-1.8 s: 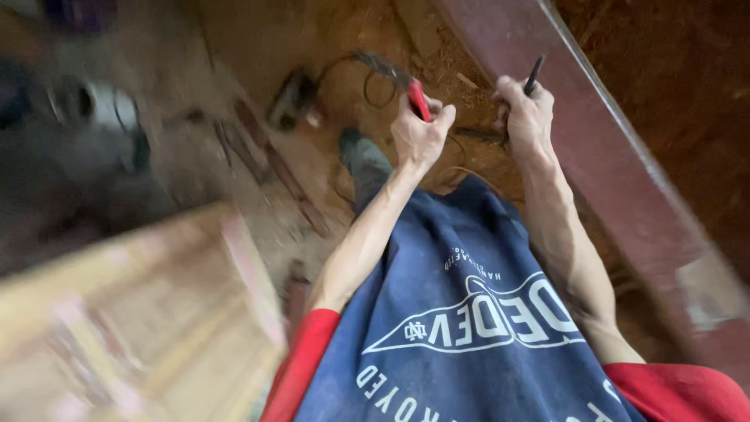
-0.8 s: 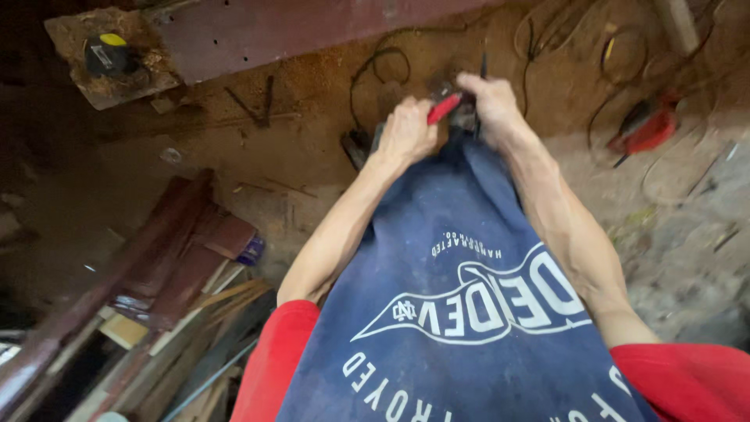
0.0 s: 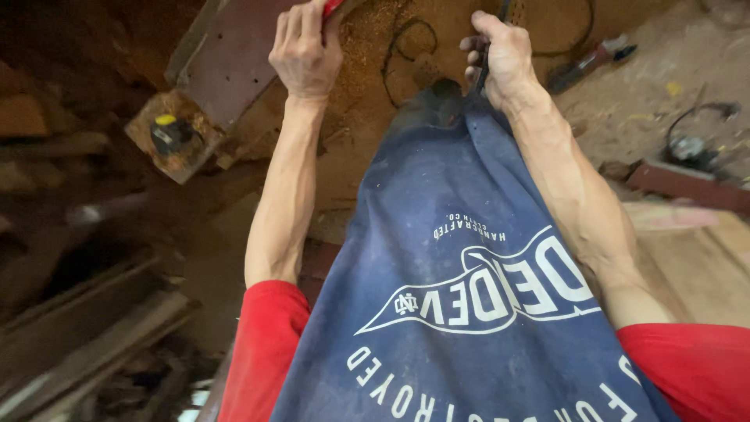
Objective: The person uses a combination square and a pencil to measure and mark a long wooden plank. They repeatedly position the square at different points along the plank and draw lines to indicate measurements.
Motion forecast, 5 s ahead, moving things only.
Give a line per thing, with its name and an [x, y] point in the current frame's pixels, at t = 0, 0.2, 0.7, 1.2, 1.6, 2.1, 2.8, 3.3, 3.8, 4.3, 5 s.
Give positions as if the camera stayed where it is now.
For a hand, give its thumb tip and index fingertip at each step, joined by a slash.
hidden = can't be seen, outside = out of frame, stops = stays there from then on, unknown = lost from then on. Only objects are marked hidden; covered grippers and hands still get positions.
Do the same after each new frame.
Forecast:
try square with red handle and steel blade: [333, 6] [331, 4] [333, 3] outside [433, 25] outside outside outside outside [422, 30] [384, 71]
dark pencil: [492, 35] [489, 52] [476, 57] [486, 45] [570, 1] [514, 31] [484, 43] [480, 42] [472, 46] [478, 57] [407, 39]
left hand: [335, 5]/outside [330, 7]/outside [334, 6]/outside [343, 18]/[328, 9] [416, 54]/[404, 49] [347, 2]/outside outside outside outside [398, 51]/[392, 44] [393, 95]/[381, 93]
right hand: [481, 15]/[473, 26] [485, 14]/[481, 33] [472, 7]/[472, 25] outside/[487, 26] outside [540, 8]/[516, 24] [515, 20]/[493, 33] [507, 21]/[486, 33] [497, 22]/[478, 36] [487, 13]/[480, 40] [400, 54]/[409, 72]

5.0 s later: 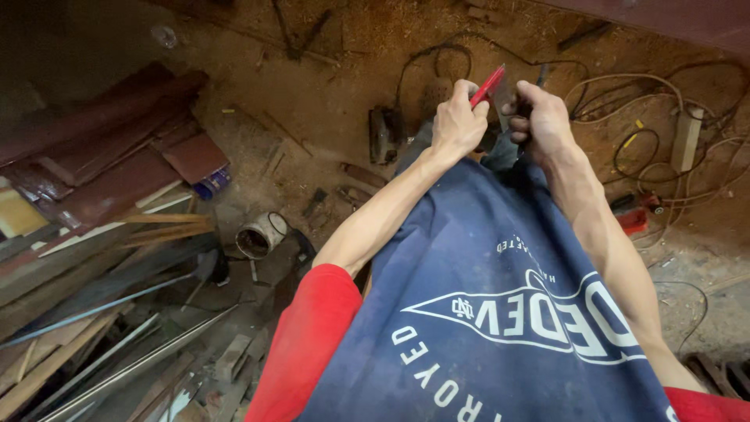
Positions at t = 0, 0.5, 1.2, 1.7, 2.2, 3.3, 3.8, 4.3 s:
try square with red handle and steel blade: [495, 80] [550, 98] outside outside outside outside outside outside
dark pencil: [540, 82] [581, 112] outside outside outside outside outside outside
left hand: [482, 103]/[472, 90] [544, 113]/[534, 103] outside outside outside outside outside outside
right hand: [523, 85]/[514, 102] [568, 103]/[554, 114] outside outside outside outside outside outside

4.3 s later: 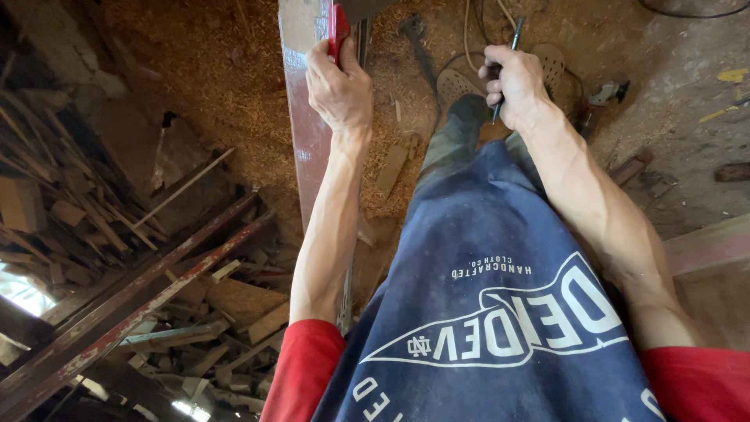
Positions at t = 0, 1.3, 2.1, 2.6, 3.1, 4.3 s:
try square with red handle and steel blade: [340, 19] [345, 16] [378, 44] [406, 52] [385, 55] [385, 51]
dark pencil: [507, 68] [505, 55] [454, 70] [420, 15] [401, 13] [403, 7]
left hand: [349, 42]/[325, 44] [348, 44]/[331, 49] [372, 60]/[363, 61] [364, 78]/[296, 29] [365, 66]/[292, 9] [370, 64]/[298, 6]
right hand: [490, 52]/[491, 61] [486, 41]/[487, 51] [446, 20]/[427, 60] [386, 26]/[389, 31] [375, 24]/[369, 24] [374, 25]/[372, 24]

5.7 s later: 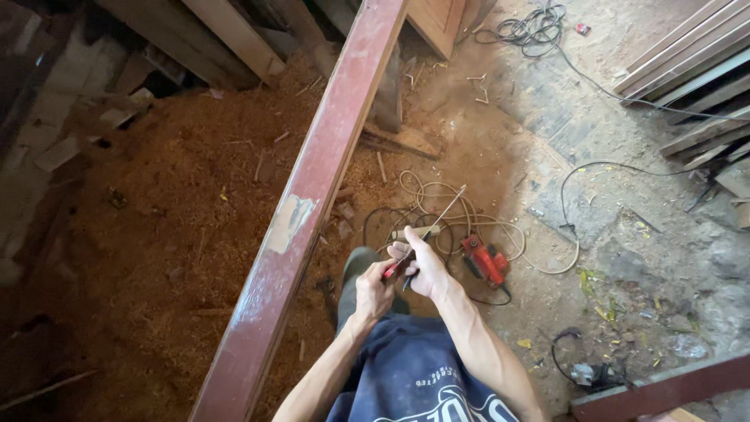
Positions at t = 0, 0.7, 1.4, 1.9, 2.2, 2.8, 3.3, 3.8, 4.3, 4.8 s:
try square with red handle and steel blade: [412, 247] [427, 83] outside stops
dark pencil: [416, 263] [476, 152] [485, 28] outside outside outside outside outside outside outside
left hand: [394, 271]/[393, 261] [431, 79]/[424, 79] outside outside outside outside outside outside stops
right hand: [410, 228]/[398, 245] [483, 134]/[476, 134] [486, 22]/[477, 27] outside outside outside outside outside outside outside

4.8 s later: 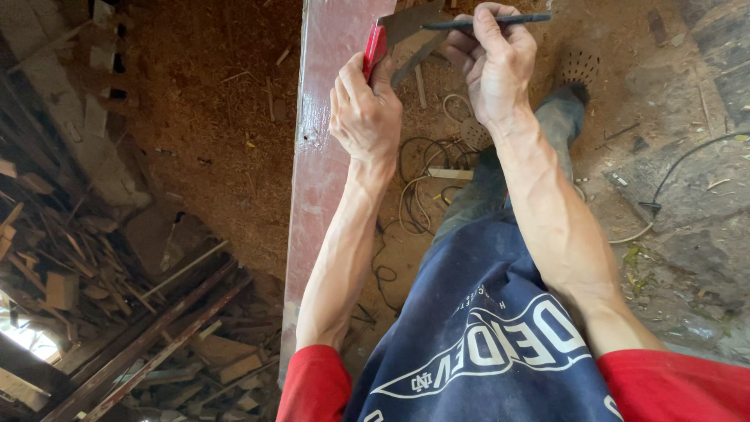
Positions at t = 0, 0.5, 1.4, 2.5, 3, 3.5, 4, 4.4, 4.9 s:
try square with red handle and steel blade: [383, 33] [386, 33] [415, 178] outside outside outside outside outside outside
dark pencil: [486, 21] [458, 6] [565, 28] [608, 43] outside outside outside outside outside
left hand: [387, 58]/[358, 55] [386, 57]/[360, 55] [416, 189]/[403, 191] outside outside outside outside outside outside
right hand: [486, 14]/[482, 13] [462, 0]/[448, 8] [553, 18]/[555, 25] [610, 28]/[599, 40] outside outside outside outside outside

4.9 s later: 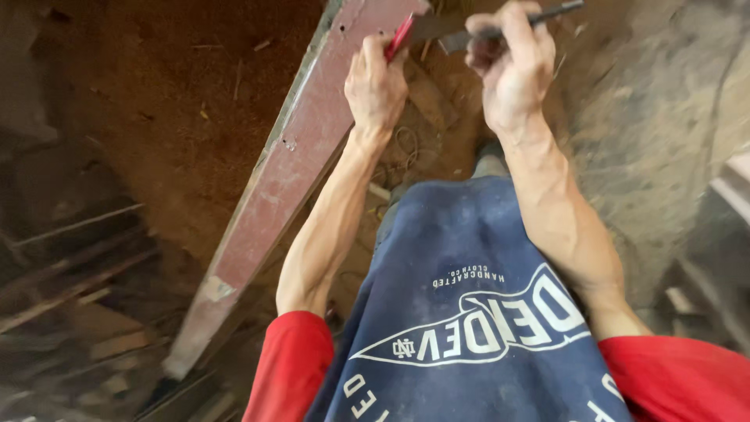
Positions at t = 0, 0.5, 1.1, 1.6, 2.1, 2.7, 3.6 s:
try square with red handle and steel blade: [409, 29] [438, 58] [373, 130] [347, 150] [427, 37] [419, 29] [418, 26]
dark pencil: [512, 25] [513, 82] [443, 119] [410, 128] [480, 22] [469, 20] [488, 28]
left hand: [402, 49]/[387, 41] [443, 110]/[436, 104] [403, 170]/[378, 161] [382, 192]/[353, 181] [430, 101]/[403, 24] [412, 86]/[406, 23] [415, 88]/[408, 28]
right hand: [518, 14]/[503, 22] [455, 105]/[487, 105] [418, 143]/[436, 131] [387, 160]/[408, 154] [433, 54]/[460, 55] [423, 49]/[449, 56] [491, 3]/[469, 15]

